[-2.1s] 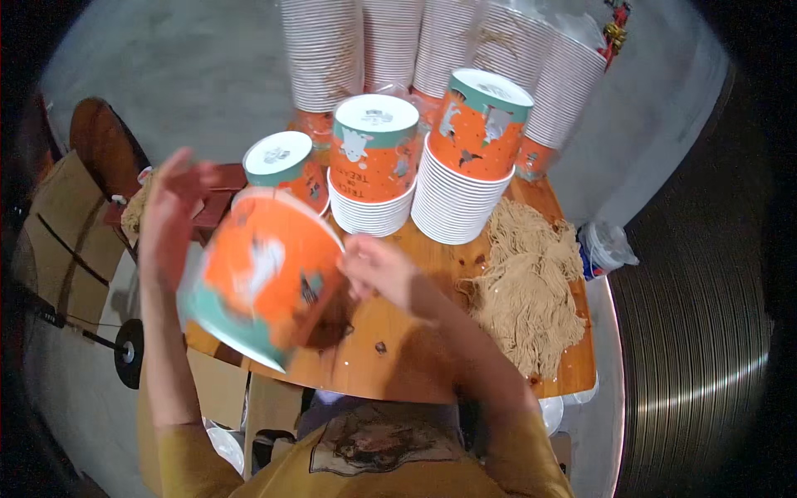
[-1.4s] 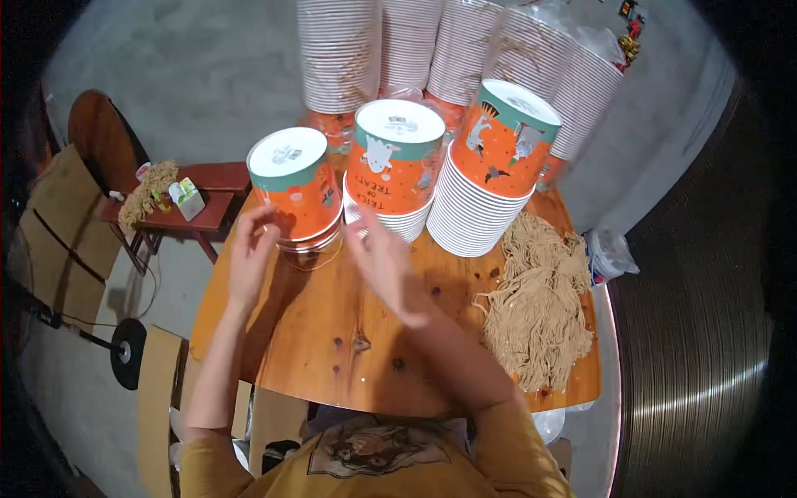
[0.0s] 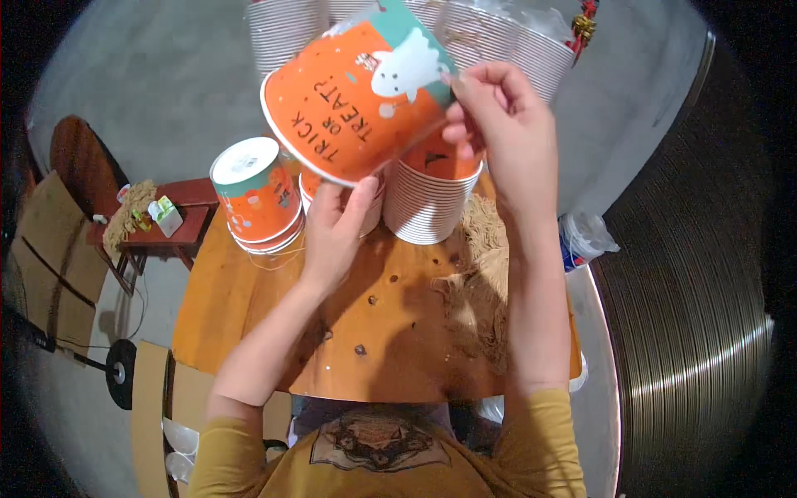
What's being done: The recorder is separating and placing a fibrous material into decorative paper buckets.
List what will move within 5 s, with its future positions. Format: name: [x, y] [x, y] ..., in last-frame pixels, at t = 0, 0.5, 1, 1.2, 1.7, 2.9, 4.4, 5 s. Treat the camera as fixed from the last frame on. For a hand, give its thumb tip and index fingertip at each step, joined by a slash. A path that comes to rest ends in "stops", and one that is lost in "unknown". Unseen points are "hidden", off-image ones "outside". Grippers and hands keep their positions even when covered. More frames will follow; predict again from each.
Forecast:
orange and green paper bucket: [355, 97] [401, 284] [392, 289] [391, 290] [396, 291] [362, 276] [392, 279] [365, 282]
left hand: [371, 186]/[370, 165] [356, 331]/[360, 316] [379, 322]/[398, 301] [368, 323]/[400, 293] [381, 350]/[404, 328] [452, 290]/[462, 257] [454, 318]/[445, 293] [368, 348]/[373, 330]
right hand: [462, 75]/[461, 79] outside unknown

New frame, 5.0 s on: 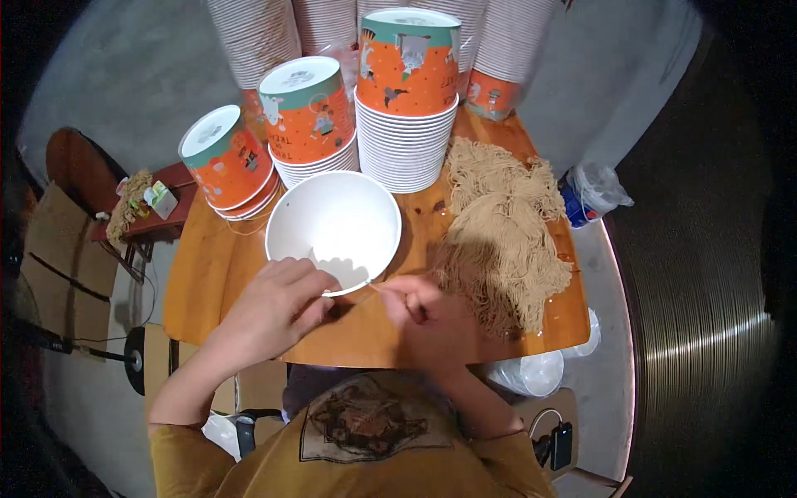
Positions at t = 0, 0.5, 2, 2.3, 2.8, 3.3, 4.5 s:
orange and green paper bucket: [335, 237] [342, 233] [342, 234] [343, 233] [348, 238] [335, 252] [373, 225]
strand of tan twine: [375, 286] [385, 298] [391, 264] [382, 235] [392, 248] [362, 260] hidden
left hand: [327, 307]/[332, 288] [374, 302]/[372, 284] [375, 237]/[370, 232] [383, 256]/[390, 225] [402, 246]/[401, 246] [359, 263]/[353, 261] [414, 252]/[415, 253]
right hand: [394, 295]/[396, 294] [392, 304]/[396, 299] [400, 257]/[409, 242] [384, 250]/[382, 246] [407, 249]/[401, 245] [385, 271]/[376, 266] [423, 255]/[424, 243]

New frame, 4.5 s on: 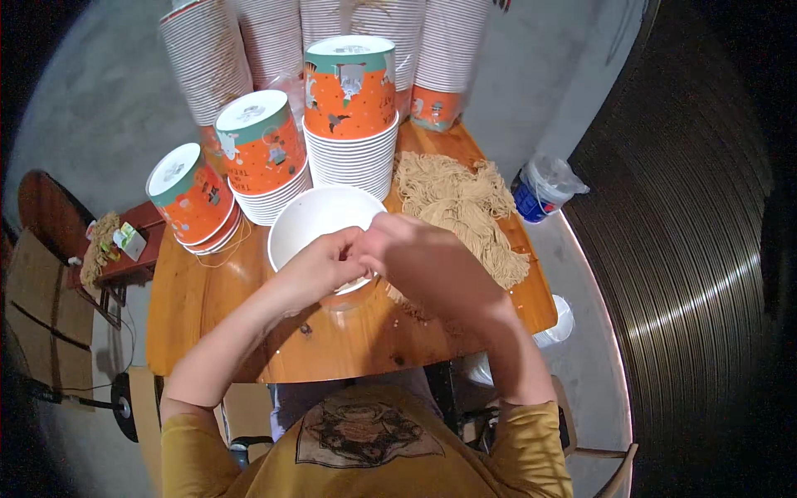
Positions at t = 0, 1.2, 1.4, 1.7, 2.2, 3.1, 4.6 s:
orange and green paper bucket: [329, 242] [348, 243] stops
left hand: [370, 262]/[371, 263] [373, 266]/[374, 270] [378, 269]/[378, 273] [378, 268]/[380, 271] [373, 275]/[382, 265] [368, 274]/[373, 265] [379, 267]/[379, 247]
right hand: [376, 263]/[376, 252] [408, 263]/[405, 252] [401, 270]/[397, 261] [374, 281]/[385, 282] [409, 260]/[405, 256] [384, 269]/[393, 269] [391, 278]/[397, 271]

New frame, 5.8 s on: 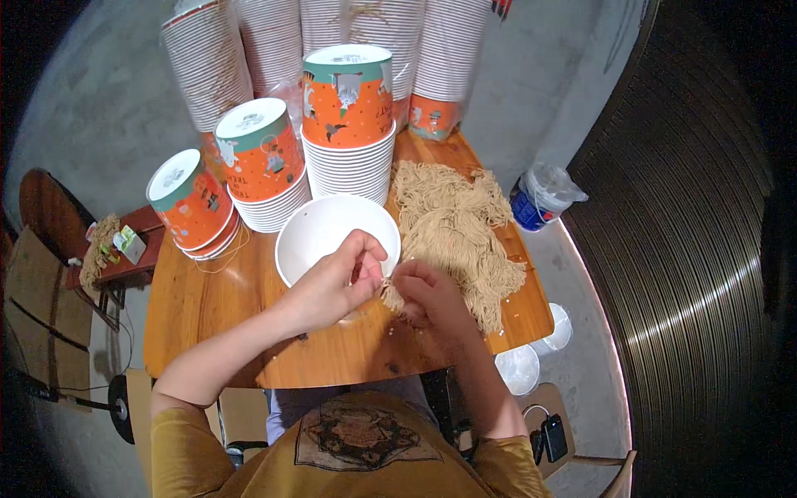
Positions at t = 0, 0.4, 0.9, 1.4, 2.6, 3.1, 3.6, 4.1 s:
strand of tan twine: [384, 283] [383, 281] [378, 288] [378, 286] [384, 289] [342, 274] [343, 263] [358, 242]
left hand: [374, 281]/[377, 259] [376, 281]/[380, 262] [366, 282]/[367, 279] [369, 284]/[367, 280] [346, 319]/[343, 305] [339, 290]/[329, 289] [338, 323]/[335, 303] [301, 317]/[310, 303]
right hand: [395, 281]/[390, 278] [391, 282]/[393, 278] [392, 290]/[396, 283] [381, 291]/[392, 281] [398, 273]/[396, 268] [346, 264]/[352, 262] [351, 246]/[361, 247] [365, 222]/[353, 224]

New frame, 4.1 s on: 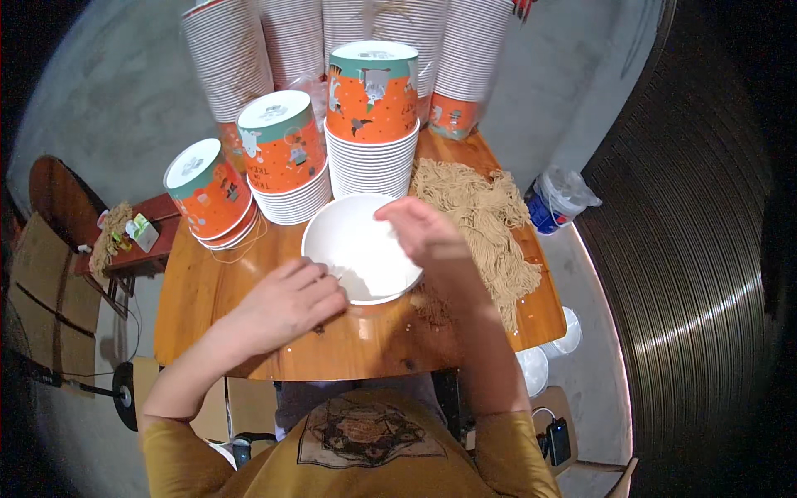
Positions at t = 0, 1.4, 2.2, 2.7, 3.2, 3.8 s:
orange and green paper bucket: [362, 250] [341, 250] [337, 251] stops
strand of tan twine: [381, 237] [397, 229] [372, 225] [392, 226] stops
left hand: [321, 309]/[331, 296] [377, 273]/[379, 257] [383, 272]/[385, 258] [371, 302]/[378, 273] [358, 291]/[369, 264] [364, 291]/[373, 268]
right hand: [389, 217]/[377, 218] [440, 237]/[443, 223] [413, 292]/[415, 280] [403, 299]/[410, 293] [392, 287]/[399, 283] [387, 289]/[394, 285]

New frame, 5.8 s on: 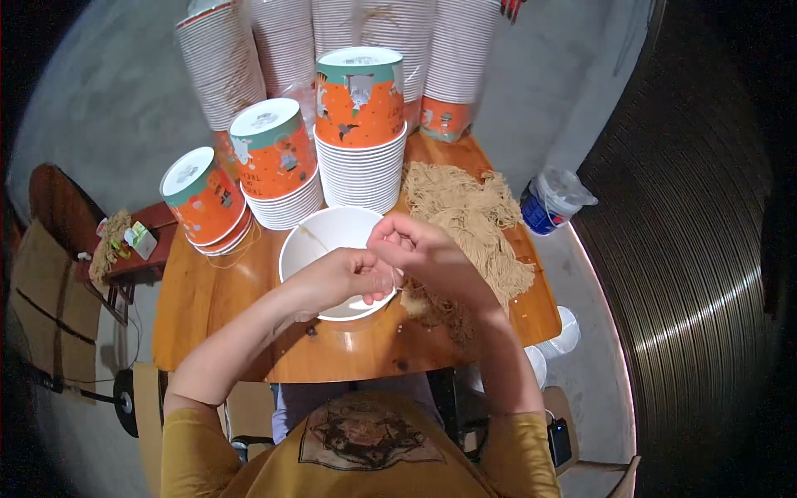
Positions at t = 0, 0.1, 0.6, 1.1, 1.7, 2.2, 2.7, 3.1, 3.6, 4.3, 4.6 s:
left hand: [391, 285]/[397, 283] [391, 285]/[397, 284] [396, 270]/[397, 274] [395, 271]/[398, 267] [394, 279]/[397, 265] [391, 275]/[390, 269] [398, 275]/[398, 255] [400, 276]/[399, 246] [400, 274]/[396, 244] [398, 279]/[400, 245] [399, 280]/[409, 248]
right hand: [377, 250]/[375, 251] [376, 245]/[374, 246] [399, 288]/[407, 278] [402, 287]/[407, 284] [402, 281]/[411, 278] [399, 281]/[411, 280] [402, 282]/[411, 280] [410, 280]/[413, 279] [409, 278]/[413, 276] [408, 283]/[416, 275] [412, 284]/[416, 276]

